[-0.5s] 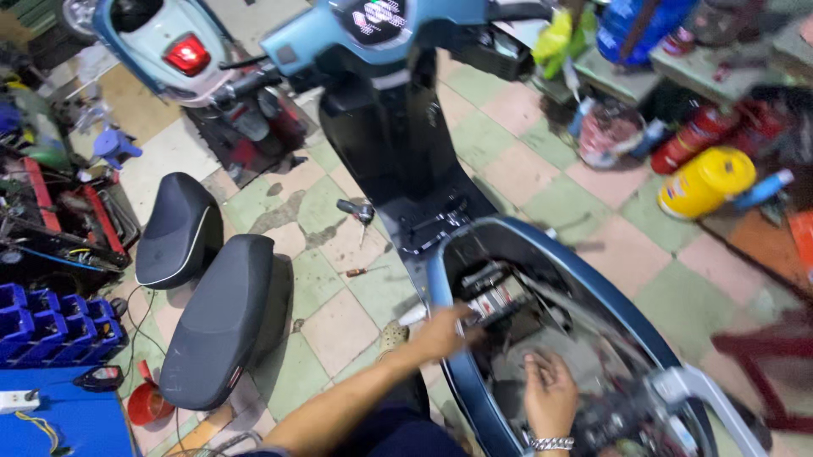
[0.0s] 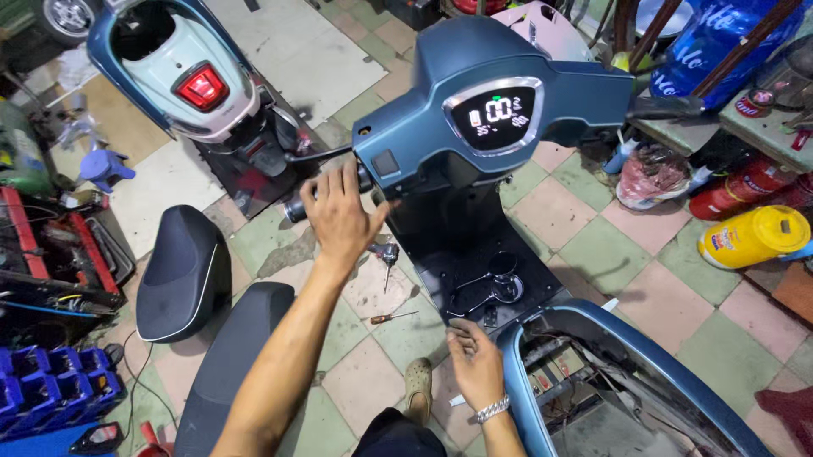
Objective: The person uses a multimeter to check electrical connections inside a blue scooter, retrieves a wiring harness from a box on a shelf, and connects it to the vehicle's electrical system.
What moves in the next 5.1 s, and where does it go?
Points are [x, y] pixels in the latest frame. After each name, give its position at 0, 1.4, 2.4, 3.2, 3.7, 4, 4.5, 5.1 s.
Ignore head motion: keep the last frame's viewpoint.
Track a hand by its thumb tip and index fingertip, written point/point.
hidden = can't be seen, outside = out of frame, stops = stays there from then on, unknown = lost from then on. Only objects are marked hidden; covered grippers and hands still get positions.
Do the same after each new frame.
blue scooter with lit dashboard: [476, 254] [476, 254] [476, 254] [476, 254] [454, 227] [447, 222] [397, 171] [397, 171]
left hand: [399, 202]/[351, 154] [402, 198]/[381, 172] [492, 330]/[497, 323] [371, 192]/[352, 153] [323, 183]/[313, 164] [336, 179]/[328, 163] [247, 189]/[257, 183] [372, 154]/[375, 156]
right hand: [451, 335]/[453, 323] [441, 347]/[444, 335] [470, 364]/[478, 353] [562, 262]/[574, 246] [583, 160]/[592, 109] [616, 154]/[629, 104] [359, 287]/[364, 283] [344, 197]/[354, 201]

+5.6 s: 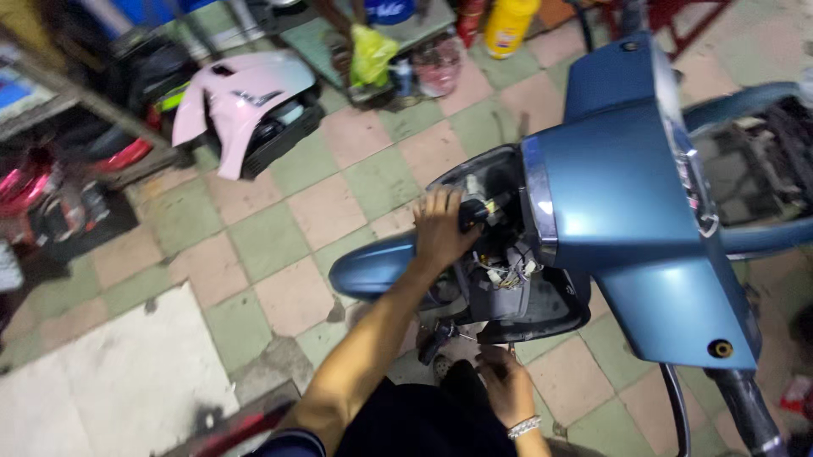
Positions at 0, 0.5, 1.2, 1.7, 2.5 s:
black and orange electric screwdriver: [471, 213] [447, 331] [429, 358] [427, 362] [432, 369]
left hand: [476, 227]/[457, 195] [417, 321]/[442, 287] [434, 331]/[438, 322] [438, 341]/[442, 333] [440, 348]/[447, 336]
right hand: [482, 364]/[481, 351] [493, 369]/[464, 358] [421, 386]/[443, 362] [443, 381]/[425, 384] [424, 400]/[443, 386]

